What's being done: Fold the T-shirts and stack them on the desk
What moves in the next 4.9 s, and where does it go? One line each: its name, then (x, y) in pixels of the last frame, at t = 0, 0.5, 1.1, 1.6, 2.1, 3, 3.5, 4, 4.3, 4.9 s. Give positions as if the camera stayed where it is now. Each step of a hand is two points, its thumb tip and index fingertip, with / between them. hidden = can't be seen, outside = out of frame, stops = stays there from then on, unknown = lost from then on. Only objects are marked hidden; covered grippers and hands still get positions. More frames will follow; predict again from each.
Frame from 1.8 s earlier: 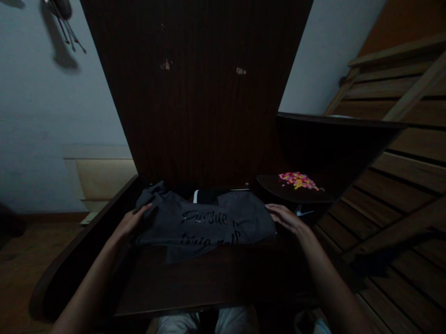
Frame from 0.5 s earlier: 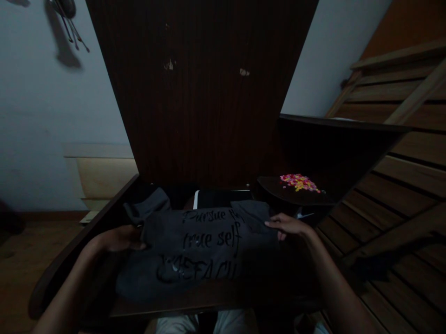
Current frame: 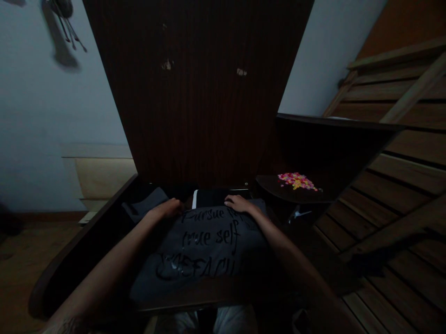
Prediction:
dark gray printed T-shirt: (204, 247) (204, 250) (202, 240) (201, 246) (199, 232) (199, 230) (202, 222) (201, 225) (201, 226) (197, 230)
left hand: (182, 213)/(182, 215) (174, 226)/(172, 224) (163, 179)/(157, 180) (170, 197)/(162, 192) (151, 183)/(146, 182) (146, 185)/(143, 184) (157, 176)/(151, 172) (155, 229)/(142, 238) (157, 243)/(149, 249) (116, 226)/(119, 228)
right hand: (226, 201)/(225, 203) (232, 216)/(235, 214) (239, 217)/(236, 213) (230, 220)/(236, 222) (240, 190)/(241, 192) (243, 211)/(248, 209) (246, 176)/(246, 174) (251, 229)/(263, 238) (254, 233)/(261, 241) (284, 206)/(290, 213)

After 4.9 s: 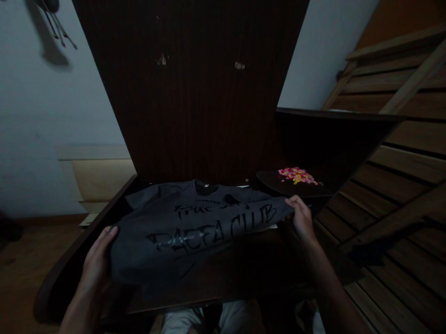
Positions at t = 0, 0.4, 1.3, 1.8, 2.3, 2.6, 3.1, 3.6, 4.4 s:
dark gray printed T-shirt: (200, 229) (201, 241) (201, 241) (203, 241) stops
left hand: (118, 229)/(121, 230) (142, 253)/(133, 261) (138, 214)/(135, 220) (142, 211)/(131, 210) (158, 207)/(158, 202) (176, 216)/(176, 206) (173, 196)/(178, 190) (157, 194)/(159, 192) (162, 191)/(155, 192)
right hand: (286, 202)/(291, 208) (268, 238)/(280, 241) (239, 212)/(240, 214) (238, 221)/(238, 216) (240, 205)/(238, 206) (240, 204)/(238, 208) (249, 198)/(244, 194) (251, 195)/(248, 191) (251, 200)/(255, 196)

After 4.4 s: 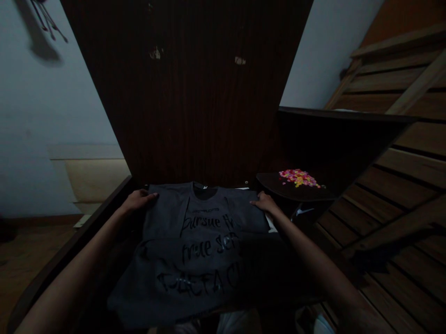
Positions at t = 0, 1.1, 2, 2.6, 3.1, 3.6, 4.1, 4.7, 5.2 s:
dark gray printed T-shirt: (202, 248) (203, 244) (204, 250) (204, 253) (199, 259) (200, 221) stops
left hand: (158, 194)/(150, 195) (153, 188)/(149, 189) (134, 279)/(127, 290) (139, 310)/(142, 287) (113, 254)/(119, 250) (144, 224)/(141, 220) (152, 228)/(136, 219) (152, 226)/(145, 227) (138, 222)/(129, 221)
right hand: (250, 203)/(255, 199) (248, 193)/(251, 188) (276, 252)/(270, 249) (271, 264)/(274, 266) (280, 216)/(275, 214) (249, 199)/(251, 198) (251, 224)/(255, 217) (253, 218)/(256, 214) (263, 208)/(265, 206)

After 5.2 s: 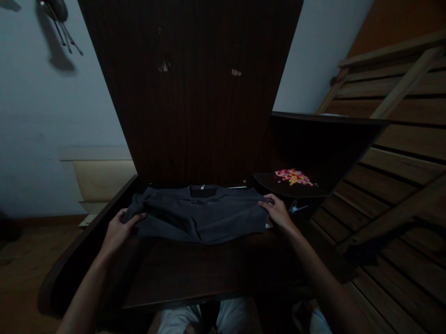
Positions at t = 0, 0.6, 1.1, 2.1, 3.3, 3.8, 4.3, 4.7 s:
dark gray printed T-shirt: (201, 215) (206, 244) (206, 245) (199, 224) (200, 229) (203, 228) (205, 238) (205, 252)
left hand: (146, 214)/(138, 213) (141, 250)/(132, 242) (140, 252)/(137, 253) unknown
right hand: (259, 203)/(261, 202) (268, 242)/(269, 233) (271, 255)/(265, 238) (258, 173)/(259, 178) (246, 200)/(251, 198) (237, 187)/(240, 187) (271, 219)/(270, 222) (257, 209)/(258, 205)

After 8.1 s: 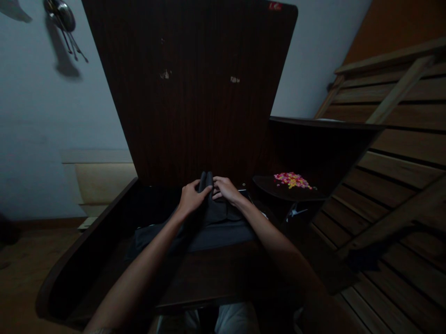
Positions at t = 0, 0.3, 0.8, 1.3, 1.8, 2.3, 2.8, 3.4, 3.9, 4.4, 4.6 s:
dark gray printed T-shirt: (206, 221) (207, 223) (199, 213) (203, 219) (191, 220) (196, 221) (201, 220) (199, 219) stops
left hand: (209, 186)/(207, 182) (208, 187)/(207, 185) (145, 166)/(146, 168) (168, 190)/(167, 184) (227, 206)/(229, 207) (225, 193)/(224, 192) (216, 188)/(215, 190) (198, 180)/(197, 181) unknown
right hand: (210, 184)/(208, 184) (204, 193)/(210, 189) (243, 169)/(247, 169) (247, 201)/(251, 205) (252, 212)/(252, 214) (245, 200)/(247, 201) (235, 198)/(242, 198) (234, 190)/(238, 191) (232, 179)/(235, 181) (232, 172)/(234, 176) (228, 171)/(230, 173)

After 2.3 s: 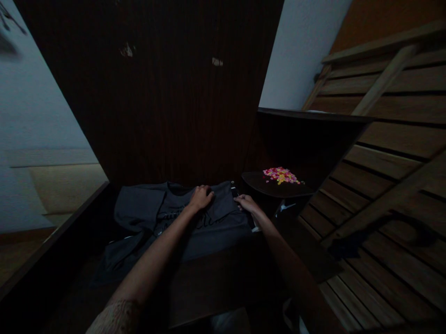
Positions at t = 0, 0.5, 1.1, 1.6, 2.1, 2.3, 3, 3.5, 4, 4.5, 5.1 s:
dark gray printed T-shirt: (181, 227) (187, 224) (185, 224) (182, 226) (183, 225) (181, 225) (186, 228) (187, 228) (189, 227) (191, 222) (195, 219)
left hand: (213, 194)/(212, 192) (203, 188)/(203, 190) (182, 181)/(181, 183) unknown
right hand: (234, 199)/(237, 201) (223, 199)/(231, 198) (223, 189)/(227, 190) (220, 177)/(223, 180) (219, 171)/(222, 175) (215, 170)/(217, 172) (187, 176)/(186, 180) (191, 180)/(183, 180) (185, 181)/(183, 167) (179, 156)/(181, 157) (201, 148)/(203, 150)

